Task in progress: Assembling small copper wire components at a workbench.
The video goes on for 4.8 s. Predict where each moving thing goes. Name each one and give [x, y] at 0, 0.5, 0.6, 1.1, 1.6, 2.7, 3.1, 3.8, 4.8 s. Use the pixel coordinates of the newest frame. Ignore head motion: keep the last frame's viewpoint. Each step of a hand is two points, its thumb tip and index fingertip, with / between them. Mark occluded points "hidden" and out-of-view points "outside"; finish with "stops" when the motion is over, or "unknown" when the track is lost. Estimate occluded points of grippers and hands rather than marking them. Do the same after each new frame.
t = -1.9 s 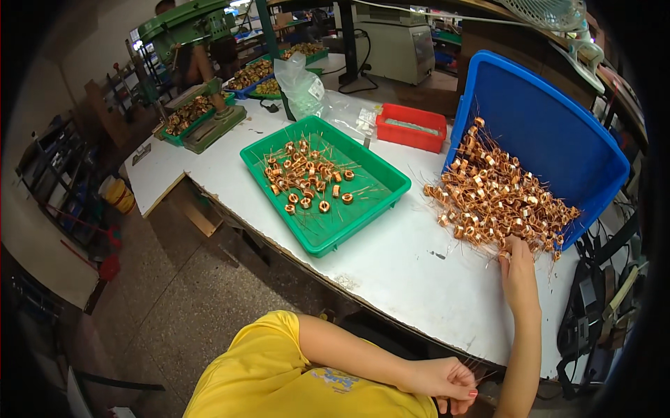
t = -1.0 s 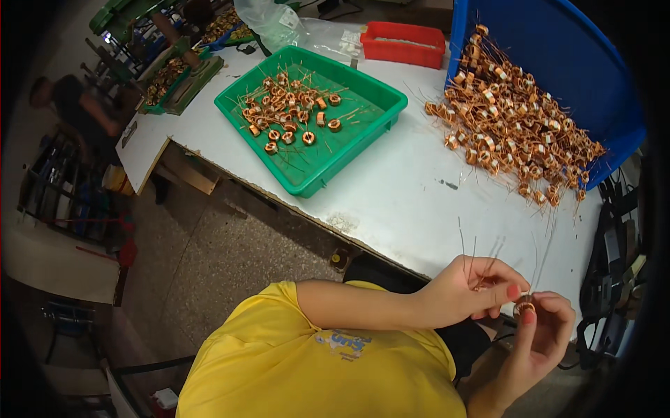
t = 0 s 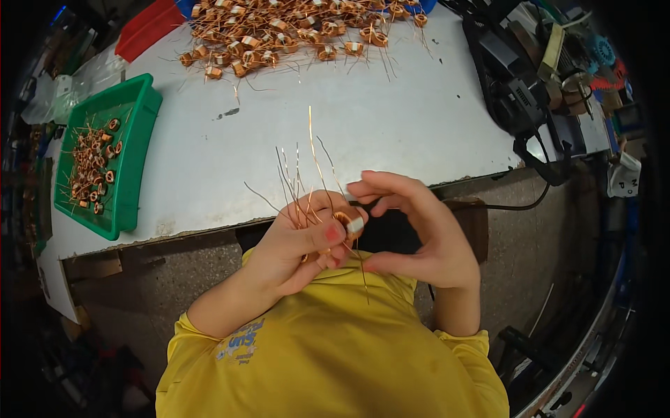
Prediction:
bunch of copper wire coils: [310, 223] [314, 235] [313, 235] [326, 237] [334, 243] [314, 277] [330, 289] [265, 193] [223, 149]
copper wire coil: [349, 222] [351, 237] [351, 238] [369, 242] [372, 249] [343, 287] hidden hidden hidden
left hand: [330, 221]/[342, 200] [334, 237]/[351, 206] [337, 242]/[354, 211] [360, 247]/[368, 224] [366, 255]/[372, 232] [342, 304]/[338, 271] [357, 308]/[357, 302] [286, 175]/[278, 182] [247, 144]/[242, 141]
right hand: [371, 265]/[367, 178] [352, 281]/[364, 162] [356, 281]/[374, 159] [371, 280]/[391, 165] [381, 288]/[394, 173] [542, 217]/[548, 221] [499, 172]/[475, 184] [392, 102]/[385, 116] [374, 30]/[369, 13]

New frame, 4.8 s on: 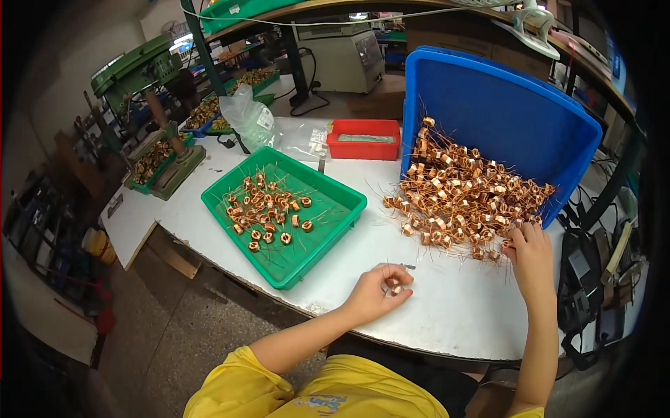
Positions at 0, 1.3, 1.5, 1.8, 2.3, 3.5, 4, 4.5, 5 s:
bunch of copper wire coils: [393, 286] [431, 368] [436, 379] [439, 380] [434, 382] [433, 389] [439, 385] [444, 381] [431, 403]
copper wire coil: [510, 241] [469, 367] [464, 377] [459, 376] [455, 377] [457, 393] [459, 393] [461, 391] [451, 412]
left hand: [410, 292]/[408, 288] [449, 348]/[441, 363] [455, 357]/[446, 372] [452, 366]/[449, 372] [448, 372]/[454, 364] [452, 390]/[459, 382] [450, 395]/[460, 385] [456, 397]/[459, 386] outside/[440, 407]
right hand: [512, 250]/[514, 238] [465, 376]/[475, 360] [467, 382]/[477, 368] [460, 384]/[470, 372] [464, 385]/[471, 372] [447, 407]/[487, 395] [436, 416]/[482, 389] [453, 402]/[481, 370] [477, 392]/[456, 402]

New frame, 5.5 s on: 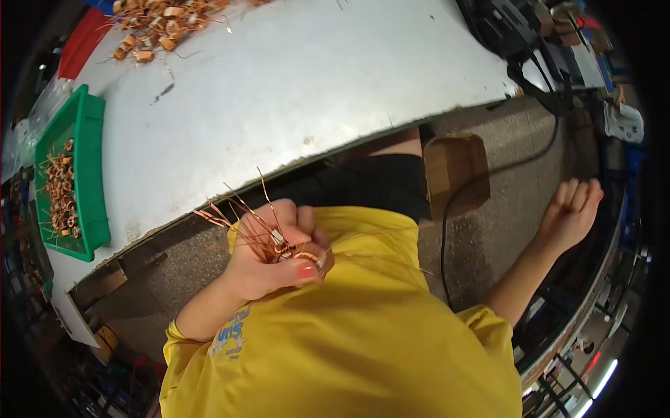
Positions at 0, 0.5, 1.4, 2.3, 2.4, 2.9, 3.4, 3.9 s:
bunch of copper wire coils: [280, 246] [324, 262] [180, 160] [208, 188] [205, 182] [210, 201] [224, 197] [204, 186]
copper wire coil: [311, 257] [349, 271] [204, 138] hidden hidden hidden hidden hidden
left hand: [328, 288]/[316, 253] [341, 295]/[351, 258] [202, 144]/[203, 124] [204, 128]/[207, 150] [201, 121]/[206, 144] [199, 150]/[215, 166] [192, 138]/[210, 168] [161, 136]/[184, 148]
right hand: [594, 187]/[588, 184] [520, 142]/[498, 155] [439, 107]/[422, 128] [370, 30]/[366, 52] [360, 9]/[357, 31] unknown

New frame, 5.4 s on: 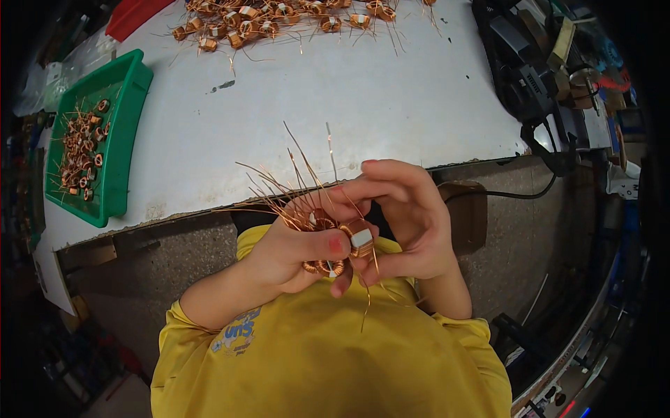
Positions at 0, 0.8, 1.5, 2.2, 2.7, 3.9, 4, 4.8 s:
bunch of copper wire coils: [322, 246] [330, 228] [331, 220] [331, 275] [320, 258] [235, 181] [243, 175] [269, 181]
copper wire coil: [358, 238] [377, 238] [369, 226] [372, 293] [346, 275] [258, 137] [265, 134] hidden
left hand: [356, 239]/[365, 213] [363, 247]/[363, 212] [369, 237]/[364, 216] [371, 307]/[359, 286] [347, 285]/[337, 257] [248, 141]/[242, 127] [257, 137]/[254, 117] [286, 143]/[285, 123]
right hand: [354, 279]/[367, 167] [356, 280]/[375, 169] [378, 257]/[395, 165] [383, 269]/[370, 269] [566, 207]/[559, 200] [480, 173]/[467, 181] [477, 176]/[465, 183] [470, 181]/[456, 189]

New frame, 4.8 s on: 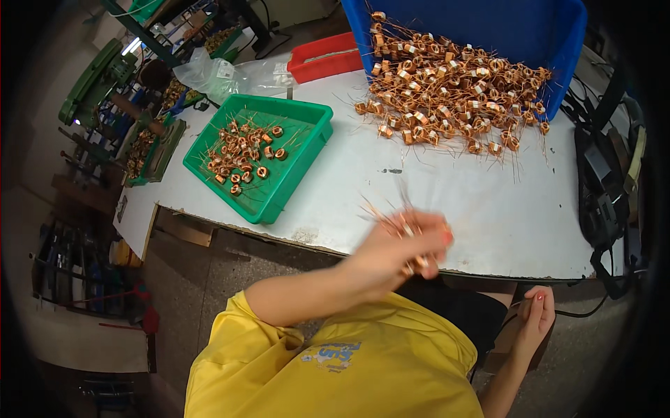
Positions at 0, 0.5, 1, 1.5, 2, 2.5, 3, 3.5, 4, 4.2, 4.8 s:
copper wire coil: hidden hidden hidden hidden hidden [359, 83] [457, 293] [456, 318] [466, 317] [467, 314] [467, 321]
left hand: [439, 231]/[440, 218] [211, 112]/[202, 107] [379, 124]/[383, 118] [398, 99]/[404, 93] [400, 78]/[410, 69] [371, 95]/[367, 79] [452, 293]/[466, 273] [450, 323]/[462, 311] [457, 318]/[465, 308] [459, 318]/[470, 307] [459, 327]/[468, 312]
right hand: [540, 293]/[528, 298] [535, 298]/[524, 301] [530, 305]/[518, 309] [526, 309]/[514, 313] [527, 316]/[516, 318] [530, 313]/[519, 315] [460, 317]/[487, 279] [439, 339]/[500, 269] [462, 335]/[525, 274] [451, 338]/[514, 268] [466, 339]/[496, 273]

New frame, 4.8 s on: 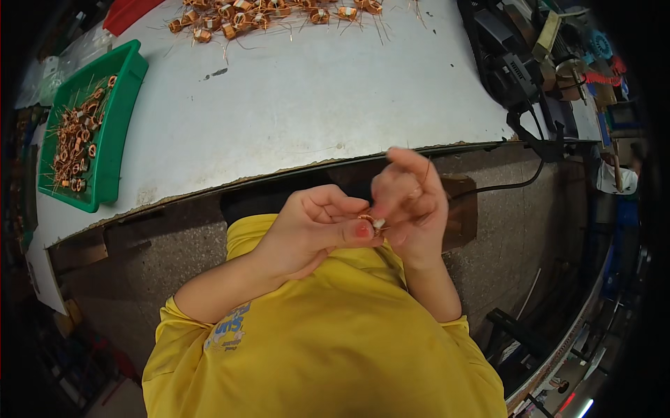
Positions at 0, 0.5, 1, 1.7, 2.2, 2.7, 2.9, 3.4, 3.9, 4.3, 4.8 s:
copper wire coil: [371, 224] [375, 261] [397, 260] [315, 226] [312, 202] [308, 175] [307, 176] [320, 194] [330, 204] [332, 203] [327, 210]
copper wire coil: hidden hidden hidden hidden outside [365, 138] [359, 164] [359, 203] [372, 210] [377, 209] [375, 217]
left hand: [363, 235]/[367, 211] [374, 270]/[367, 253] [379, 276]/[370, 253] [352, 235]/[344, 237] [320, 150]/[327, 179] [350, 156]/[353, 144] [348, 167]/[346, 140] [342, 206]/[355, 181] [367, 209]/[375, 183] [373, 220]/[377, 195] [369, 229]/[369, 208]
right hand: [380, 250]/[387, 149] [379, 240]/[355, 231] [511, 202]/[502, 206] outside outside [382, 154]/[382, 128] [385, 181]/[386, 143] [349, 235]/[384, 118] [372, 236]/[408, 125] [359, 255]/[378, 138] [367, 241]/[358, 152]

